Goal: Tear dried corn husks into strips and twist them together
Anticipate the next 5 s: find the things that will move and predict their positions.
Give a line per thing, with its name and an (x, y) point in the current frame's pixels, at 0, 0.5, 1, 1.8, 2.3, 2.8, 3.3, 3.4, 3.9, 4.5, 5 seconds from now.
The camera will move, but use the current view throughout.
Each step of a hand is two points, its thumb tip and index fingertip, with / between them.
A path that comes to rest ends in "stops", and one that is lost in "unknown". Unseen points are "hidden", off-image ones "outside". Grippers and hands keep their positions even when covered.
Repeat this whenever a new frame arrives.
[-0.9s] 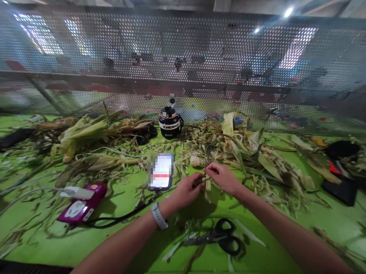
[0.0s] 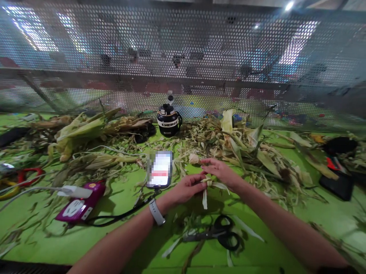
pale corn husk strips: (208, 183) (206, 181) (207, 182) (201, 177) (196, 165) (198, 168) (197, 169) (200, 173) (205, 187) (205, 196) (199, 180)
left hand: (210, 185)/(211, 186) (210, 185)/(210, 186) (211, 187)/(211, 190) (205, 175)/(202, 183) (198, 167)/(194, 172) (199, 168)/(198, 175) (199, 168)/(201, 172) (203, 174)/(203, 180) (212, 190)/(211, 198) (212, 188)/(211, 207) (206, 178)/(200, 191)
right hand: (200, 169)/(200, 165) (202, 169)/(199, 166) (202, 169)/(202, 161) (204, 167)/(210, 177) (202, 176)/(206, 183) (190, 186)/(195, 190) (195, 194)/(196, 197) (203, 176)/(202, 181) (198, 174)/(199, 180) (199, 171)/(204, 182) (203, 171)/(212, 180)

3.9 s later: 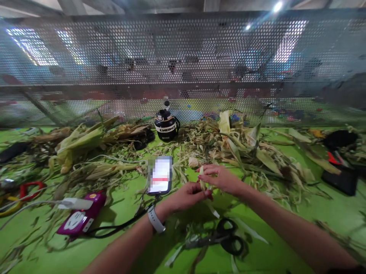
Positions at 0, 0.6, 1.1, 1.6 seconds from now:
pale corn husk strips: (205, 190) (206, 200) (199, 184) (197, 173)
left hand: (212, 193)/(212, 201) (212, 191)/(213, 211) (205, 182)/(201, 195) (202, 176)/(201, 181)
right hand: (197, 177)/(199, 183) (199, 175)/(204, 185) (202, 174)/(212, 183) (205, 170)/(211, 180)

